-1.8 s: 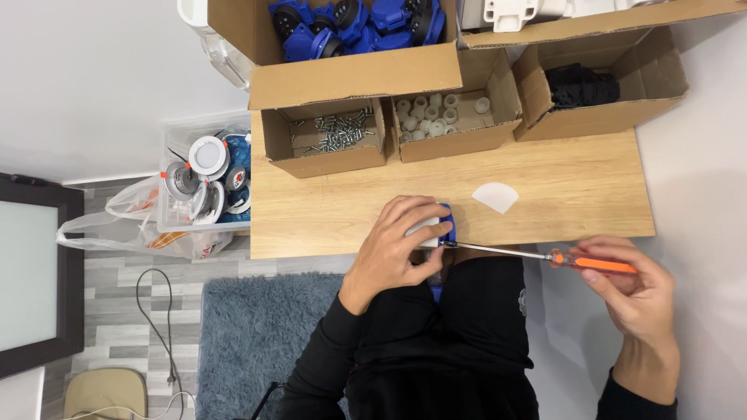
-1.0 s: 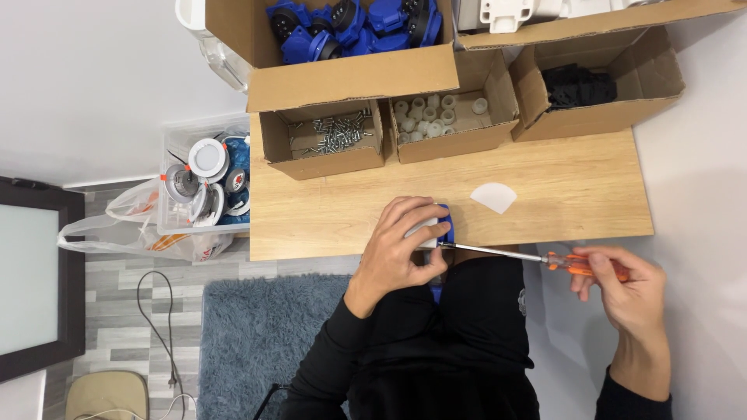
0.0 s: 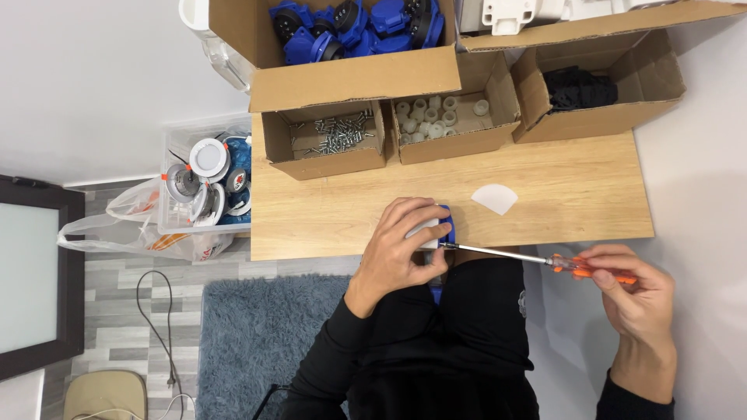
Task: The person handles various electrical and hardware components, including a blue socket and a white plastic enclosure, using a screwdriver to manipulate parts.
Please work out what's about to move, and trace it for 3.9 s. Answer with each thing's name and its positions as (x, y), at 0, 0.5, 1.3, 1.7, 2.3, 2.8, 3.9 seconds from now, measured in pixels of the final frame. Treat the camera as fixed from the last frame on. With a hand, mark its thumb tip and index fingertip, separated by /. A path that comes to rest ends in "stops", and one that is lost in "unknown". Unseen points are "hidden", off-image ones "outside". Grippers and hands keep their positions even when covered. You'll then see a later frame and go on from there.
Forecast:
orange-handled screwdriver: (552, 261) (559, 264) (566, 224) (546, 198) (515, 178) (514, 179) (530, 194)
blue socket with flip lid: (447, 225) (446, 228) (447, 229) (447, 229) (449, 221) (426, 219) (472, 248)
left hand: (441, 243)/(446, 232) (447, 245)/(447, 232) (360, 150)/(353, 147) (414, 194)/(404, 178) (460, 254)/(454, 198) (435, 254)/(431, 196) (478, 286)/(482, 231)
right hand: (594, 273)/(591, 264) (603, 279)/(603, 272) (607, 239)/(612, 237) (581, 210)/(591, 192) (541, 191)/(547, 177) (537, 190)/(545, 180) (516, 218)/(513, 203)

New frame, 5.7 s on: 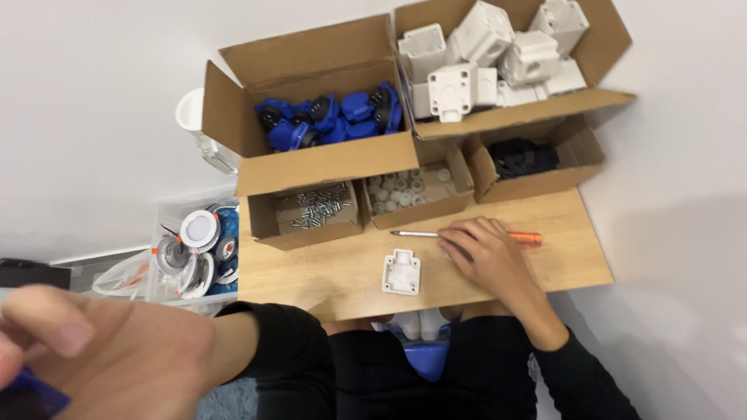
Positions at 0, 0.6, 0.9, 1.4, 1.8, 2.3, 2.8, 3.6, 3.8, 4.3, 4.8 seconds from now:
orange-handled screwdriver: (469, 237) (477, 209) (446, 158) (454, 137) (465, 128) (470, 140) (463, 134) (461, 133) (468, 129) (435, 153) (444, 147)
blue socket with flip lid: (29, 397) (35, 265) (179, 167) (236, 135) (271, 136) (278, 153) (251, 143) (262, 140) (264, 133) (248, 153) (237, 145)
left hand: outside/(11, 400) outside/(11, 241) (141, 151)/(210, 133) (226, 113)/(283, 103) (262, 106)/(314, 105) (270, 132)/(321, 128) (230, 127)/(284, 114) (248, 112)/(304, 108) (241, 97)/(302, 104) (239, 133)/(287, 127) (217, 126)/(273, 117)
right hand: (443, 244)/(441, 233) (466, 216)/(450, 199) (442, 154)/(433, 147) (428, 121)/(396, 135) (438, 112)/(403, 131) (433, 131)/(400, 143) (426, 144)/(411, 125) (409, 133)/(390, 129) (399, 134)/(386, 127) (384, 174)/(364, 157) (395, 160)/(389, 138)

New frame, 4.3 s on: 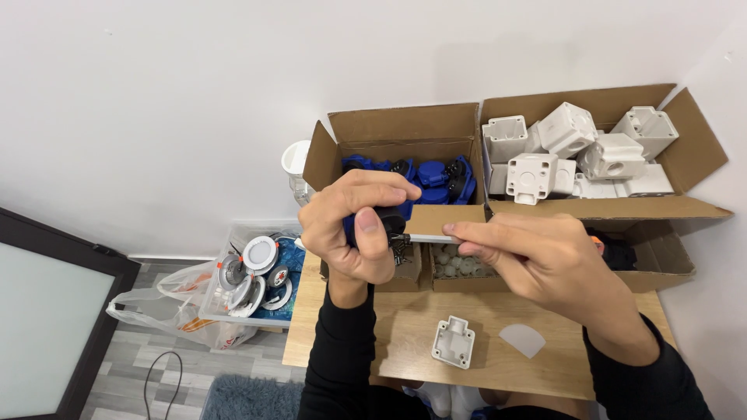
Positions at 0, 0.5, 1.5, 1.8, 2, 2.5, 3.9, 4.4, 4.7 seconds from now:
orange-handled screwdriver: (519, 241) (530, 238) (529, 230) (516, 232) (544, 230) (655, 202) (569, 252) (570, 251) (606, 253)
blue socket with flip lid: (379, 223) (377, 217) (389, 218) (384, 226) (346, 210) (357, 164) (494, 205) (499, 225) (495, 228)
left hand: (371, 204)/(402, 203) (359, 198)/(396, 195) (375, 195)/(412, 197) (374, 209)/(404, 203) (329, 196)/(358, 184) (385, 188)/(354, 131) (480, 190)/(526, 155) (478, 193)/(525, 166) (471, 196)/(534, 189)
right hand: (467, 251)/(451, 233) (480, 240)/(479, 222) (472, 240)/(486, 225) (467, 244)/(476, 234) (501, 231)/(497, 224) (655, 211)/(623, 192) (481, 232)/(518, 186) (477, 262)/(512, 194) (536, 274)/(533, 203)

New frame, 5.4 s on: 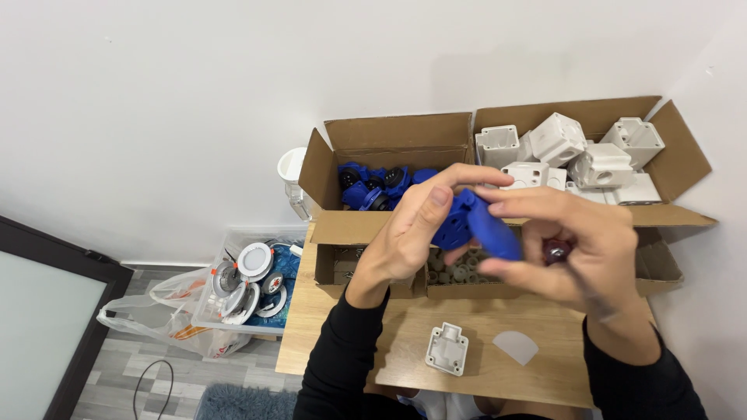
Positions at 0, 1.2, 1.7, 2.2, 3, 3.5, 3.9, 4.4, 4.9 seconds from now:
orange-handled screwdriver: (567, 264) (581, 262) (581, 263) (581, 258) (584, 252) (592, 260) (604, 258) (570, 266) (563, 267)
blue socket with flip lid: (472, 223) (482, 213) (484, 217) (487, 207) (492, 200) (487, 215) (487, 217) (480, 224) (473, 222)
left hand: (448, 190)/(505, 183) (508, 257)/(482, 163) (512, 257)/(494, 185) (503, 267)/(488, 175) (479, 222)/(490, 192) (496, 245)/(500, 181) (495, 250)/(496, 186) (494, 246)/(482, 187) (483, 233)/(483, 187)
right hand: (479, 263)/(497, 208) (519, 221)/(527, 178) (513, 220)/(518, 187) (522, 211)/(529, 186) (525, 205)/(532, 168) (522, 218)/(530, 183) (529, 213)/(537, 187) (474, 268)/(517, 188) (481, 249)/(503, 200)

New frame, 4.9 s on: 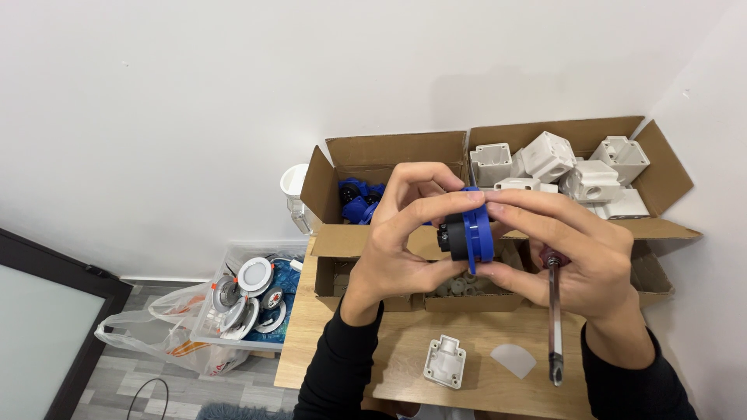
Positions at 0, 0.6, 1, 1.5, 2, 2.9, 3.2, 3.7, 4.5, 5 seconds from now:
blue socket with flip lid: (468, 232) (465, 229) (475, 225) (470, 217) (443, 209) (380, 179) (382, 186) (363, 185) (341, 164) (322, 191)
left hand: (478, 242)/(476, 199) (469, 243)/(473, 198) (455, 251)/(467, 191) (459, 248)/(441, 206) (461, 241)/(444, 171) (409, 191)/(363, 157) (410, 194)/(387, 152) (340, 175)/(375, 155) (322, 182)/(327, 136) (271, 181)/(344, 153)
right hand: (477, 258)/(495, 211) (473, 258)/(494, 210) (477, 259)/(500, 214) (475, 257)/(497, 214) (475, 246)/(498, 205) (477, 238)/(493, 211) (479, 235)/(495, 212) stops

